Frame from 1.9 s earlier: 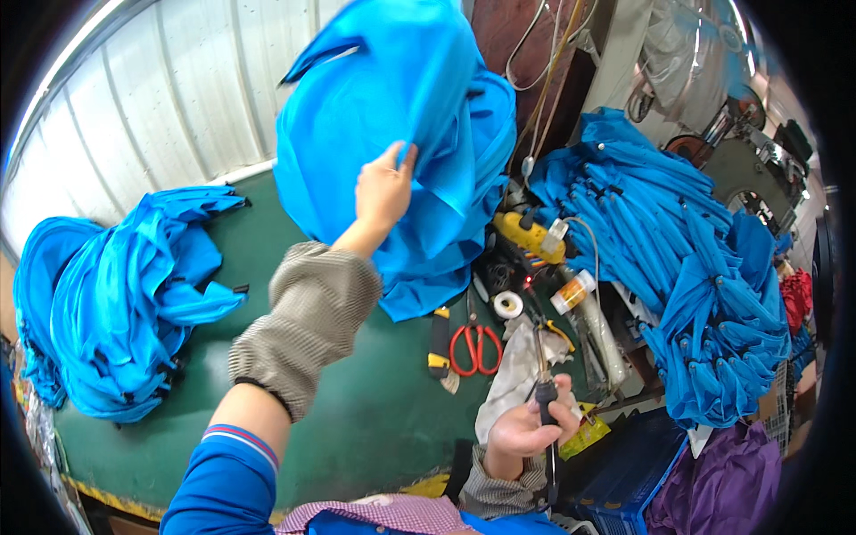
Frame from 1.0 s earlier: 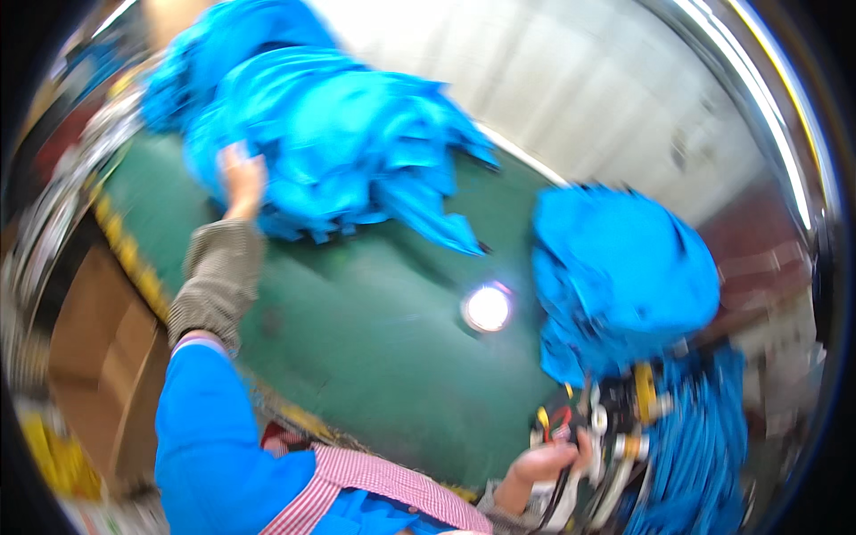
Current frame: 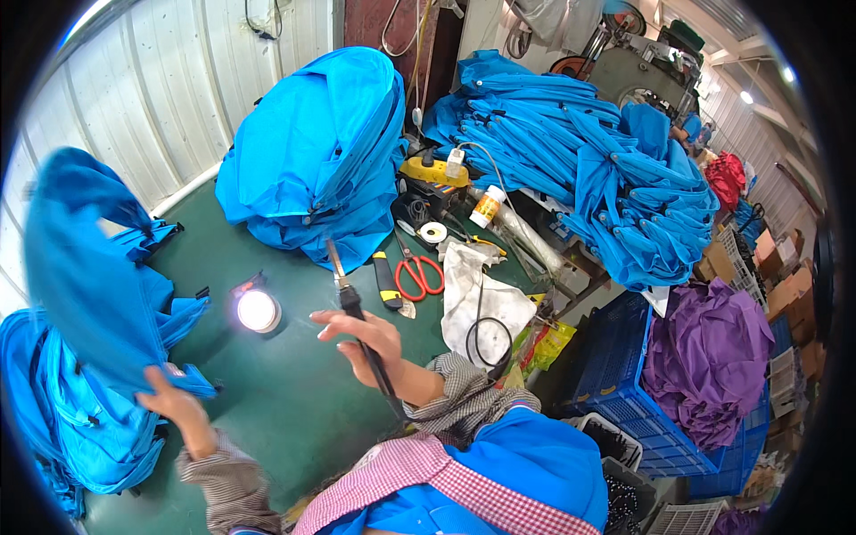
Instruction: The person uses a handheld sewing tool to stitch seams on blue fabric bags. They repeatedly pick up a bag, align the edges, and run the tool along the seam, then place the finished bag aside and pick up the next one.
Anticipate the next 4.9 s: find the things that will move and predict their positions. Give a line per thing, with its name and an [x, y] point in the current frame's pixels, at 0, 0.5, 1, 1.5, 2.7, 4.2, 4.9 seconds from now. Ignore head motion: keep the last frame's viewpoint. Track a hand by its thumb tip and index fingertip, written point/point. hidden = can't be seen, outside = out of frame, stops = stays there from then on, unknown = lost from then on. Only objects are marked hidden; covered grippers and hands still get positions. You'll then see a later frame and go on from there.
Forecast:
black soldering iron: [354, 310] [329, 323] [252, 292] [244, 284] [318, 340] [308, 323] [300, 320]
blue fabric bag: [94, 274] [152, 312] [166, 306] [160, 309] [204, 297] [196, 295] [186, 291]
left hand: [144, 366]/[146, 363] [232, 370]/[227, 367] [259, 360]/[239, 352] [263, 352]/[249, 341] [272, 327]/[264, 323] [252, 341]/[241, 332] [246, 349]/[234, 339]
right hand: [337, 343]/[332, 321] [317, 344]/[314, 332] [224, 332]/[238, 315] [228, 306]/[234, 297] [320, 348]/[314, 336] [281, 343]/[291, 315] [276, 343]/[286, 313]

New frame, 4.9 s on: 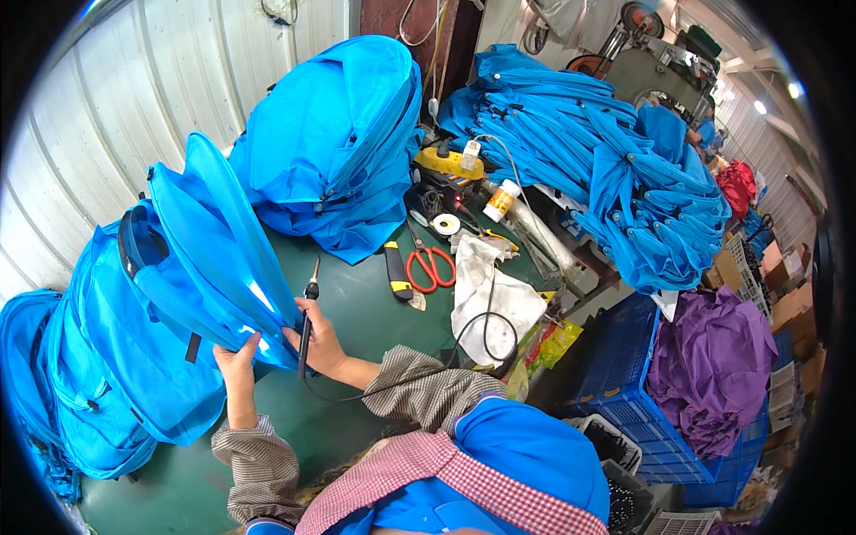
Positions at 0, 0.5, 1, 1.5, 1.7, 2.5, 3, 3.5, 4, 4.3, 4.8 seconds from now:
black soldering iron: [309, 308] [308, 309] [317, 308] [311, 310] [310, 303] [313, 357] [273, 241] [367, 174] [243, 234] [231, 232] [312, 345]
blue fabric bag: [194, 274] [197, 268] [228, 270] [231, 267] [231, 264] [234, 264] [214, 274] [252, 231] [254, 266] [271, 239] [291, 229]
left hand: [253, 335]/[241, 324] [248, 328]/[241, 312] [280, 313]/[264, 297] [276, 312]/[262, 301] [279, 311]/[265, 302] [278, 313]/[263, 299] [215, 360]/[209, 346] [123, 145]/[107, 133] [237, 358]/[221, 356] [277, 322]/[266, 310] [279, 321]/[269, 314]
right hand: [284, 330]/[295, 300] [285, 325]/[300, 294] [289, 317]/[301, 280] [286, 320]/[295, 285] [287, 318]/[296, 283] [310, 358]/[303, 357] [249, 268]/[252, 274] [282, 188]/[307, 183] [220, 255]/[215, 241] [211, 256]/[208, 241] [307, 355]/[299, 338]

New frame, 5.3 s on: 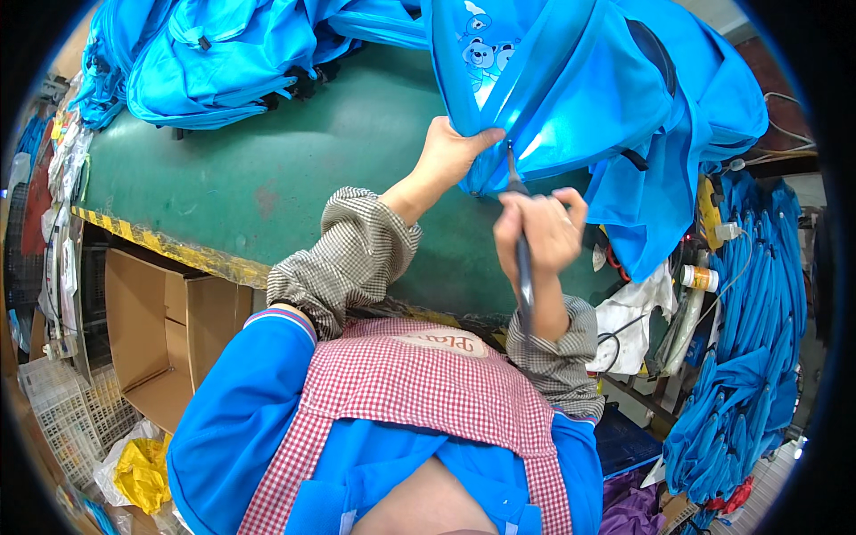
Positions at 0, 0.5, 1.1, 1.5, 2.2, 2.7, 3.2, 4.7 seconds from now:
black soldering iron: [519, 217] [625, 131] [521, 219] [610, 256] [683, 332] [645, 252] [602, 193] [612, 177]
blue fabric bag: [562, 94] [553, 75] [600, 98] [625, 108] [680, 58] [658, 65] stops
blue fabric bag: [225, 56] [225, 56] [225, 56] [225, 56] [225, 56] outside [242, 2] outside
left hand: [500, 133]/[492, 117] [467, 127]/[457, 99] [517, 116]/[512, 95] [547, 134]/[544, 98] [709, 116]/[698, 100] [297, 6]/outside outside [385, 43]/[376, 23]
right hand: [516, 208]/[517, 202] [591, 112]/[611, 101] [517, 214]/[512, 206] [609, 287]/[606, 259] [681, 358]/[677, 335] [649, 273]/[650, 246] [607, 202]/[602, 188] [592, 196]/[602, 164]

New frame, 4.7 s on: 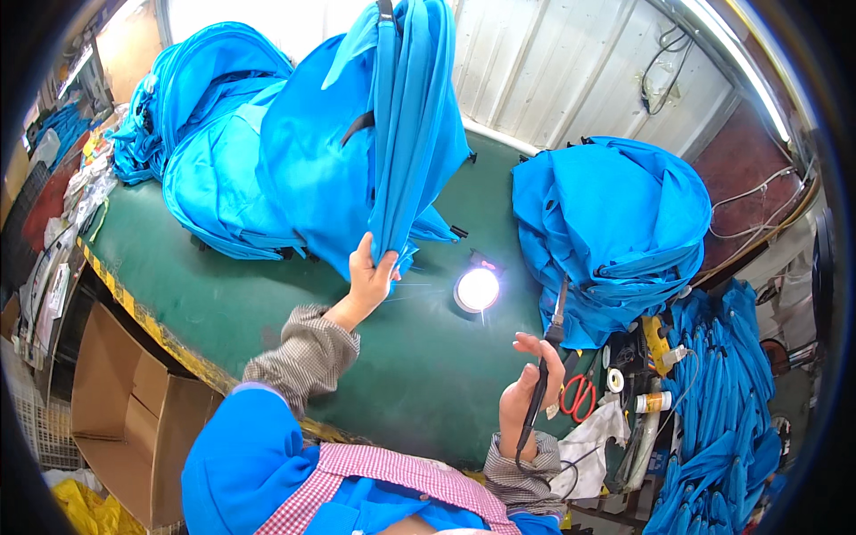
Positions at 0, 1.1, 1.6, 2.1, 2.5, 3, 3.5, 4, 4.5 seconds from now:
black soldering iron: [550, 350] [557, 353] [523, 270] [590, 319] [565, 311] [556, 291] [562, 342] [493, 380] [497, 352]
blue fabric bag: [374, 147] [397, 166] [422, 227] [436, 258] [429, 262] [424, 263] [419, 257] [417, 263] [429, 261]
left hand: [393, 234]/[388, 213] [397, 274]/[401, 265] [465, 334]/[462, 314] [320, 291]/[315, 282] [481, 349]/[469, 311] [486, 323]/[476, 293] [481, 321]/[469, 289] [483, 322]/[471, 288] [484, 302]/[477, 271]
right hand: [533, 367]/[543, 341] [538, 360]/[544, 344] [485, 267]/[512, 263] [559, 295]/[581, 303] [535, 286]/[558, 295] [514, 280]/[546, 282] [538, 341]/[551, 333] [490, 374]/[487, 372] [478, 328]/[513, 315]

